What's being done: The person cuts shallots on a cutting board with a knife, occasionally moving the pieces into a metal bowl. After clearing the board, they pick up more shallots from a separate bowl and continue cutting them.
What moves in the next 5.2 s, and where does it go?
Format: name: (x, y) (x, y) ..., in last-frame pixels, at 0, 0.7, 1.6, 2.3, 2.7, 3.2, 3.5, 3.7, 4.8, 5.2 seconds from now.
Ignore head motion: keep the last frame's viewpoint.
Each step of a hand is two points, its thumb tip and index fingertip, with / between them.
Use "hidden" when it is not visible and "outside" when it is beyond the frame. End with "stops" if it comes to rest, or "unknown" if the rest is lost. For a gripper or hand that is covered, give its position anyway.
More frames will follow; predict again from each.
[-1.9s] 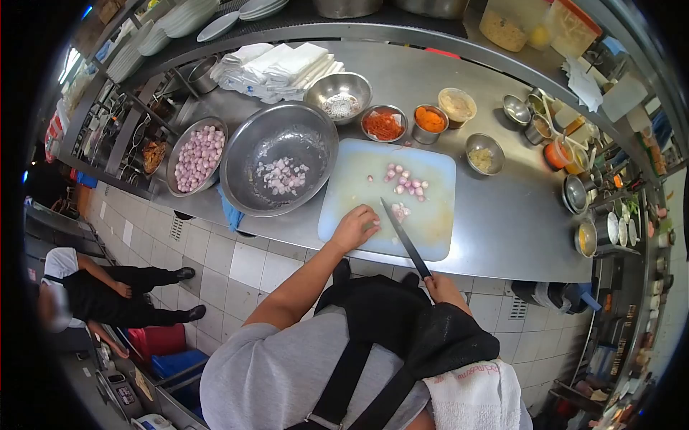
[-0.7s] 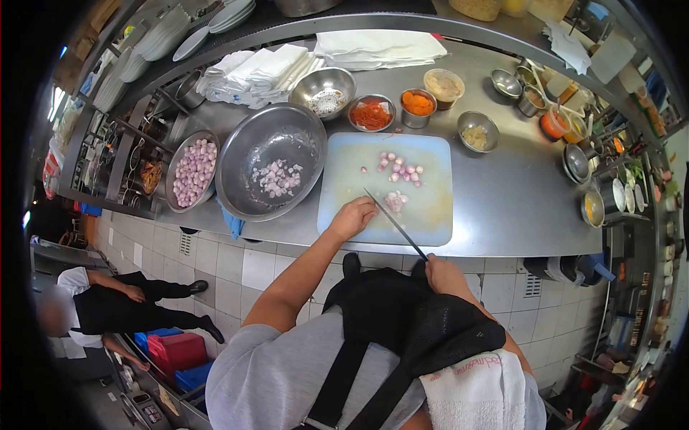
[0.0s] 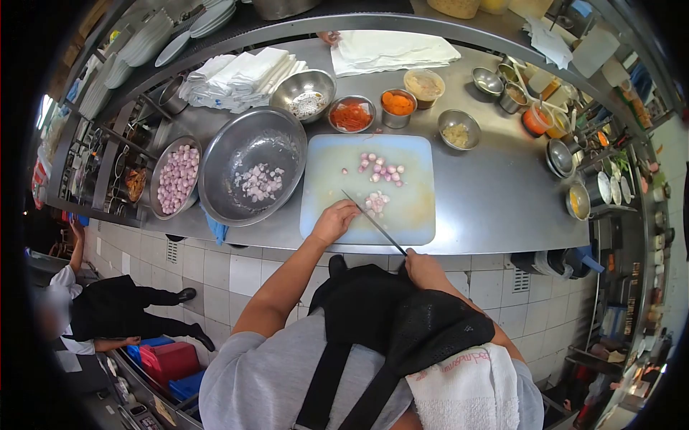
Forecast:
peeled shallot: (356, 210) (356, 211) (359, 207) (356, 209) (356, 209) (354, 209) (352, 209) (352, 209) (345, 193) (351, 211)
left hand: (356, 213)/(357, 211) (353, 211)/(356, 209) (356, 211)/(360, 207) (354, 212)/(354, 210) (352, 213)/(353, 209) (352, 211)/(352, 208) (351, 213)/(352, 210) (349, 212)/(350, 210) (345, 197)/(345, 186) (348, 214)/(351, 204)
right hand: (409, 261)/(412, 258) (410, 258)/(413, 258) (411, 257)/(416, 257) (409, 258)/(412, 256) (407, 254)/(411, 252) (405, 254)/(409, 251) (403, 258)/(407, 256) (402, 257)/(405, 255) (402, 271)/(407, 273) (407, 264)/(410, 263)

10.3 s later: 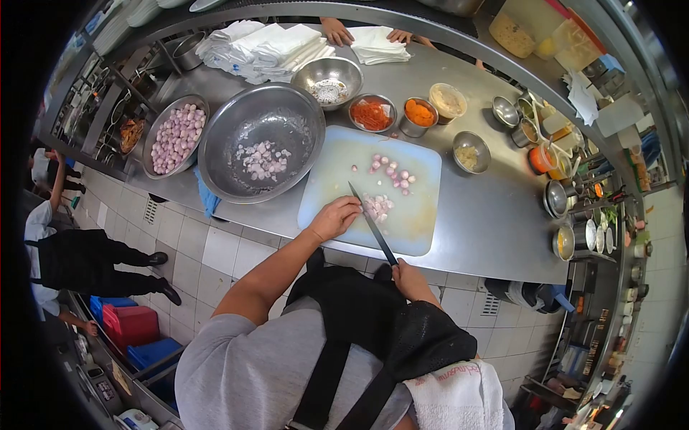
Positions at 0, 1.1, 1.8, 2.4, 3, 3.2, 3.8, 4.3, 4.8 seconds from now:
chef's knife with yellow handle: (376, 231) (377, 233) (377, 234) (376, 233) (374, 230) (374, 231) (377, 237) (383, 245) (380, 242)
right hand: (393, 265)/(397, 263) (397, 269)/(400, 267) (397, 270)/(400, 268) (396, 268)/(399, 265) (397, 268)/(400, 266) (396, 267)/(399, 265) (397, 273)/(401, 269) (405, 280)/(408, 278) (403, 277)/(406, 276)

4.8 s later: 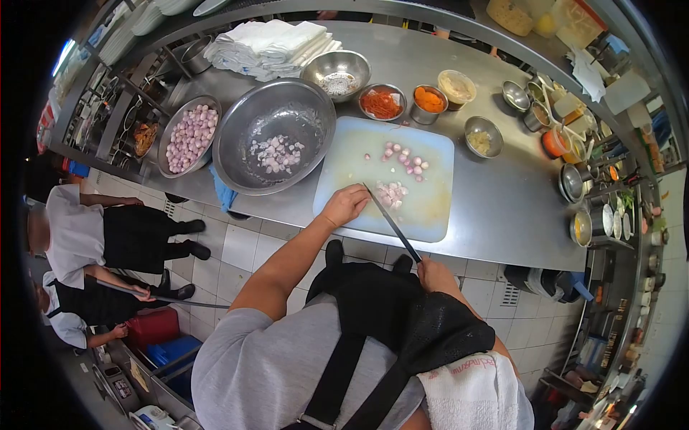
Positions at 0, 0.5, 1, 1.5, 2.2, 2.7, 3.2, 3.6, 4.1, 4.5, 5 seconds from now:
chef's knife with yellow handle: (395, 228) (411, 210) (442, 233) (448, 234) (388, 237) (359, 228) (339, 184) (414, 205) (426, 225) (434, 222) (429, 219)
handful of chopped shallot pieces: (391, 195) (391, 195) (387, 192) (393, 193) (393, 193) (376, 178) (248, 107) hidden hidden hidden hidden
peeled shallot: hidden hidden hidden hidden hidden hidden hidden hidden hidden (392, 152) (396, 175)
left hand: (366, 198)/(368, 196) (361, 196)/(361, 187) (412, 225)/(415, 202) (404, 212)/(393, 177) (394, 193)/(398, 182) (373, 176)/(382, 165) (237, 93)/(239, 86) (266, 105)/(264, 97) (370, 201)/(372, 180) (391, 155)/(388, 145) (383, 175)/(386, 164)
right hand: (419, 263)/(422, 262) (432, 249)/(440, 236) (459, 259)/(474, 228) (464, 273)/(467, 264) (383, 266)/(381, 272) (355, 256)/(355, 261) (352, 241)/(353, 247) (419, 249)/(416, 254) (446, 255)/(444, 262) (459, 253)/(457, 253) (446, 255)/(450, 254)

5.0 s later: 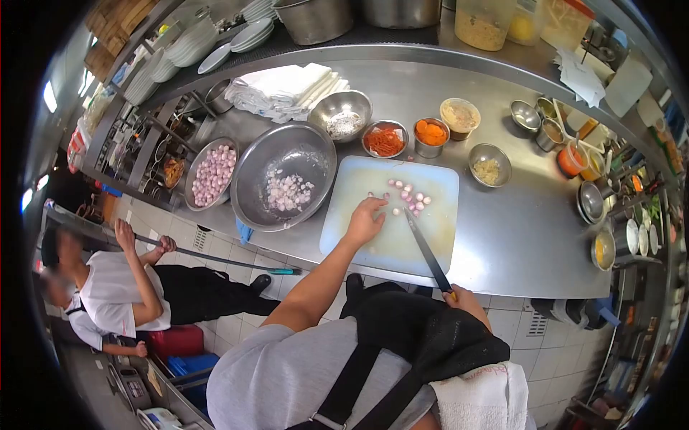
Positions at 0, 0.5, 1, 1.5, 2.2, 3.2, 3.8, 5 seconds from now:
chef's knife with yellow handle: (428, 255) (423, 262) (393, 256) (392, 257) (387, 257) (399, 258) (390, 254) (387, 250)
peeled shallot: (395, 212) (394, 208) (360, 232) (360, 234) (362, 232) stops
left hand: (382, 212)/(384, 202) (393, 215)/(396, 204) (362, 237)/(363, 223) (361, 235)/(362, 231) (362, 234)/(363, 231) stops
right hand: (444, 291)/(450, 290) (432, 304)/(435, 306) (410, 291)/(414, 292) (412, 294)/(416, 292) (408, 291)/(412, 288) (417, 295)/(421, 290) (410, 292)/(415, 287) (407, 286)/(413, 282)

